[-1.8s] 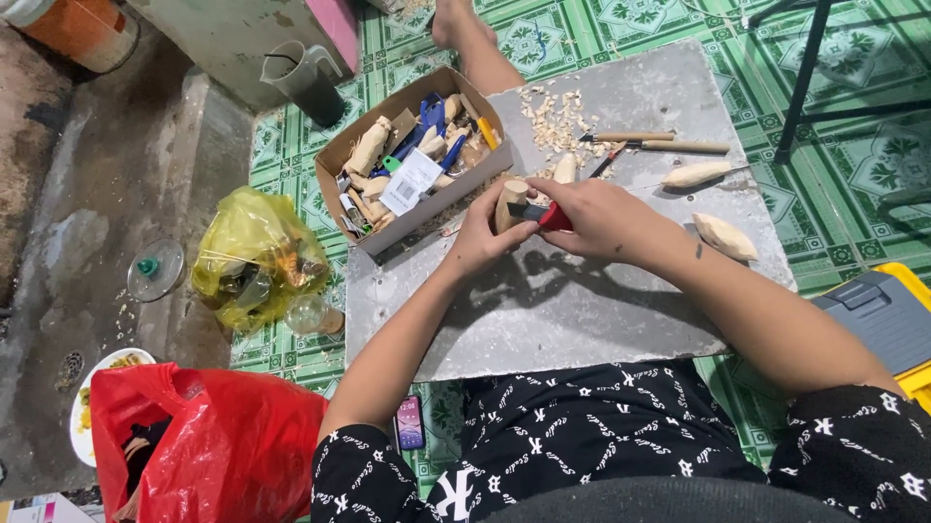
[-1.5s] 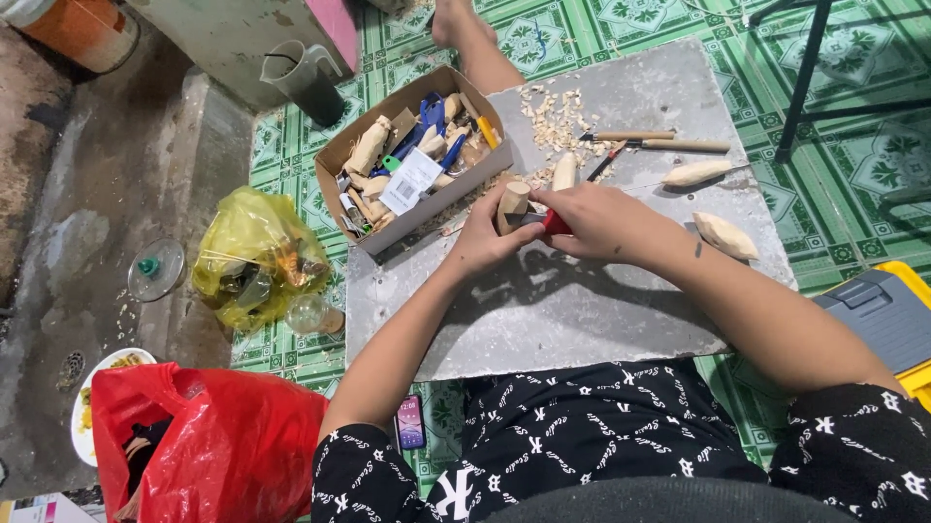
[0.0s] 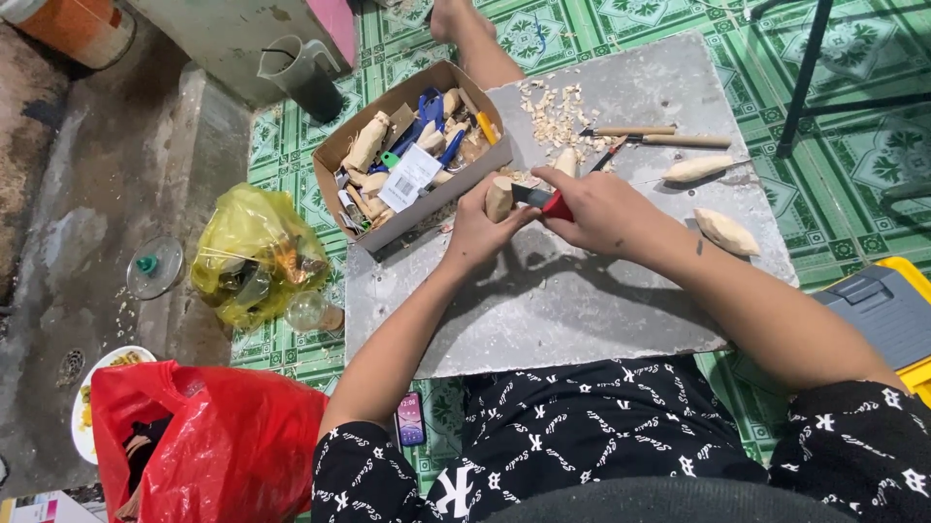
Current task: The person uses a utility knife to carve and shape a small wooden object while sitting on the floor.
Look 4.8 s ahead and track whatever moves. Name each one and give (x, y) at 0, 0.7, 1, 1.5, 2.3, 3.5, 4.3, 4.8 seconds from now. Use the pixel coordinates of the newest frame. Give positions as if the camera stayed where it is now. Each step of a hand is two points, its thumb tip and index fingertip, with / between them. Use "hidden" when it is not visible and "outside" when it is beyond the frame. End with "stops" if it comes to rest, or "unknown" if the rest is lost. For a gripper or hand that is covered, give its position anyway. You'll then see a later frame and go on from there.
red utility knife: (553, 205) (551, 218) (552, 210) (553, 205) (550, 186) (558, 187) (552, 194) (548, 192)
small faceted wooden block: (499, 199) (511, 208) (504, 208) (504, 205) (520, 197) (518, 195) (519, 195) (514, 187)
left hand: (544, 210)/(513, 206) (555, 228)/(525, 217) (553, 218)/(514, 220) (545, 209)/(521, 206) (543, 200)/(536, 202) (538, 188)/(533, 192) (547, 213)/(536, 187) (534, 208)/(533, 180)
right hand: (554, 219)/(539, 171) (553, 230)/(533, 186) (552, 222)/(535, 170) (548, 221)/(532, 165) (563, 189)/(526, 149) (545, 205)/(535, 169) (545, 203)/(536, 169) (545, 207)/(532, 161)

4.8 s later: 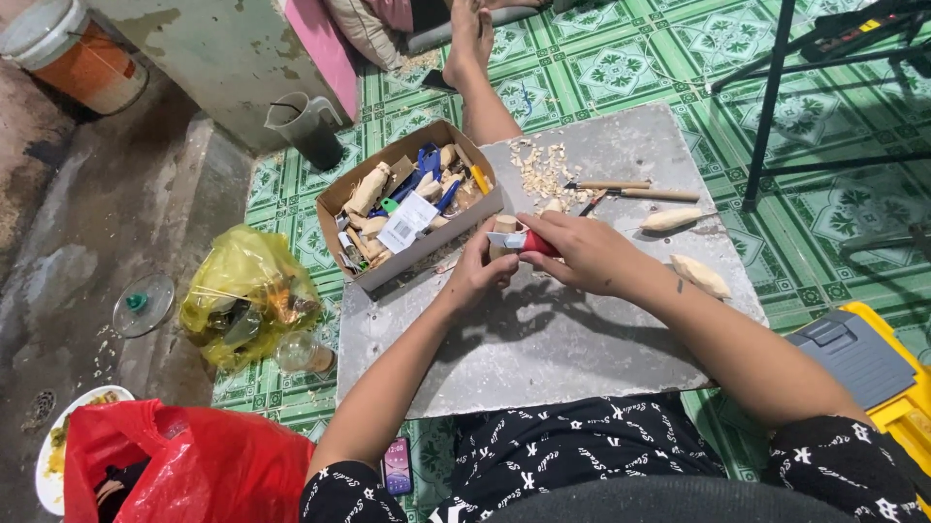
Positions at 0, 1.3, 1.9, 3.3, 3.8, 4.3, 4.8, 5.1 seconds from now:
left hand: (520, 257)/(519, 231) (528, 246)/(515, 234) (529, 244)/(512, 234) (535, 237)/(507, 233) (528, 231)/(502, 233) (530, 244)/(513, 231) stops

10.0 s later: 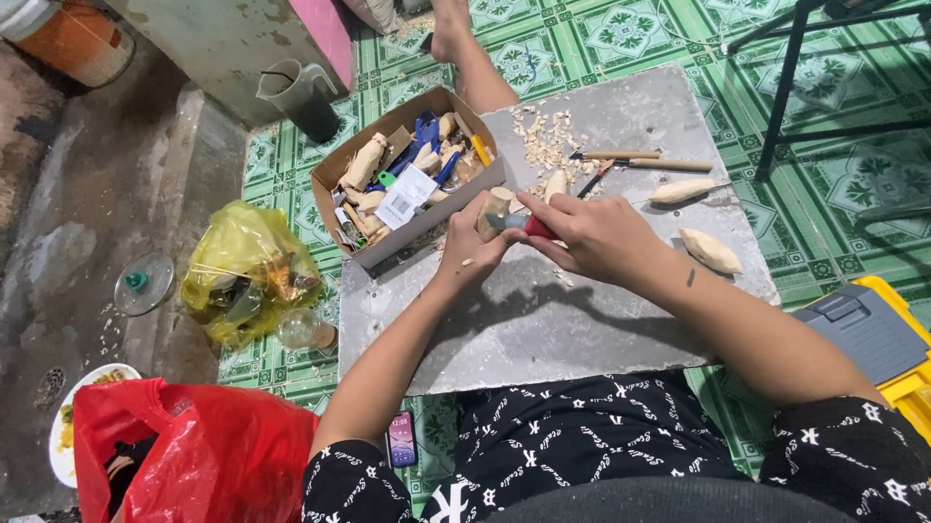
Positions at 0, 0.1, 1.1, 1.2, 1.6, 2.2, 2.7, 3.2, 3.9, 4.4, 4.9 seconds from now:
red utility knife: (534, 225) (535, 224) (538, 217) (539, 217) (536, 223) (537, 224) (536, 230) (537, 224) (553, 213) stops
small faceted wooden block: (493, 212) (493, 211) (480, 207) (481, 207) (450, 201) (498, 212) (496, 217) (489, 213) (500, 220) (512, 232) (511, 229)
left hand: (536, 228)/(506, 220) (538, 225)/(508, 218) (535, 212)/(498, 213) (531, 210)/(497, 211) (464, 197)/(457, 216) (525, 230)/(513, 218) (536, 236)/(512, 225) (537, 222)/(507, 219) (537, 226)/(516, 230) (539, 240)/(522, 234) (544, 231)/(520, 228)
right hand: (533, 237)/(520, 195) (533, 236)/(520, 192) (537, 227)/(530, 184) (536, 227)/(531, 186) (535, 234)/(529, 200) (537, 237)/(528, 201) (535, 243)/(527, 204) (535, 235)/(527, 193) (542, 229)/(538, 193) (547, 233)/(548, 217) (553, 229)/(549, 213)

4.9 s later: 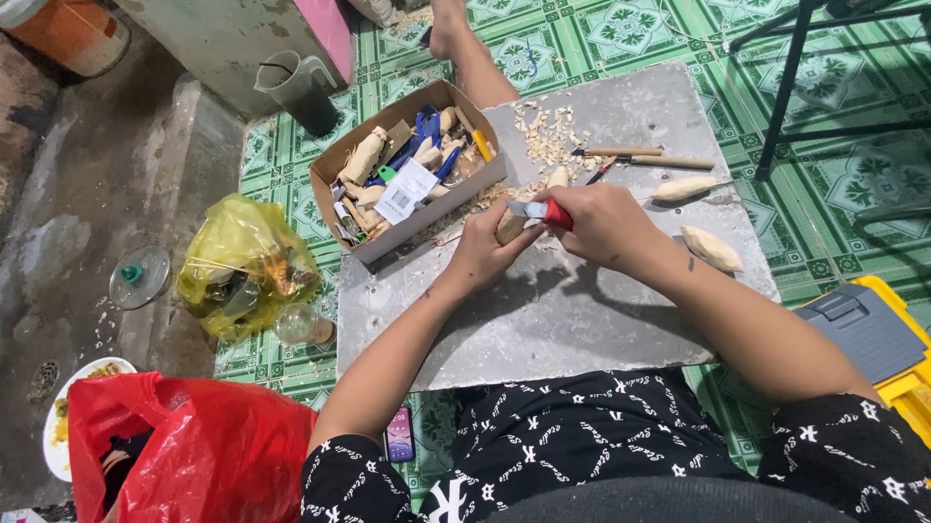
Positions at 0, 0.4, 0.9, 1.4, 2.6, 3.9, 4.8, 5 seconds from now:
red utility knife: (553, 214) (554, 212) (541, 222) (537, 224) (541, 216) (540, 221) stops
small faceted wooden block: (511, 224) (504, 212) (500, 212) (500, 212) (488, 211) (492, 210) (494, 213) (502, 218)
left hand: (544, 225)/(520, 223) (533, 215)/(519, 218) (519, 231)/(517, 212) (525, 227)/(518, 216) (533, 215)/(504, 216) (543, 225)/(506, 221) (537, 239)/(511, 215) (539, 236)/(517, 220)
right hand: (554, 224)/(550, 208) (550, 225)/(553, 202) (534, 235)/(530, 199) (538, 241)/(529, 203) (539, 232)/(536, 189) (540, 231)/(531, 187) (537, 243)/(529, 204) (538, 242)/(529, 205)

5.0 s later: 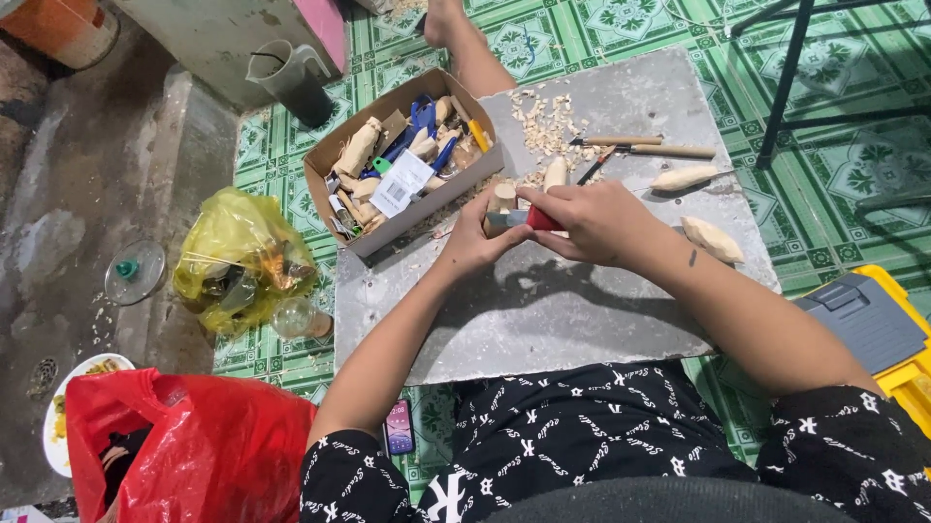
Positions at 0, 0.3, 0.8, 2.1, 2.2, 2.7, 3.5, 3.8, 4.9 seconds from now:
red utility knife: (537, 218) (536, 215) (538, 198) (537, 212) (538, 210) (545, 199) (535, 219) (535, 218) (538, 203)
small faceted wooden block: (499, 208) (498, 204) (484, 197) (495, 203) (494, 202) (482, 197) (499, 209) (499, 206) (494, 196)
left hand: (538, 227)/(515, 211) (540, 225)/(510, 211) (529, 195)/(504, 202) (542, 221)/(508, 216) (542, 217)/(507, 212) (527, 198)/(497, 206) (518, 233)/(514, 212) (535, 227)/(512, 212) (542, 206)/(514, 204)
right hand: (536, 232)/(527, 195) (536, 228)/(525, 184) (535, 213)/(530, 164) (539, 224)/(527, 177) (541, 225)/(530, 177) (540, 212)/(531, 162) (531, 234)/(524, 193) (536, 233)/(523, 190) (541, 219)/(531, 164)

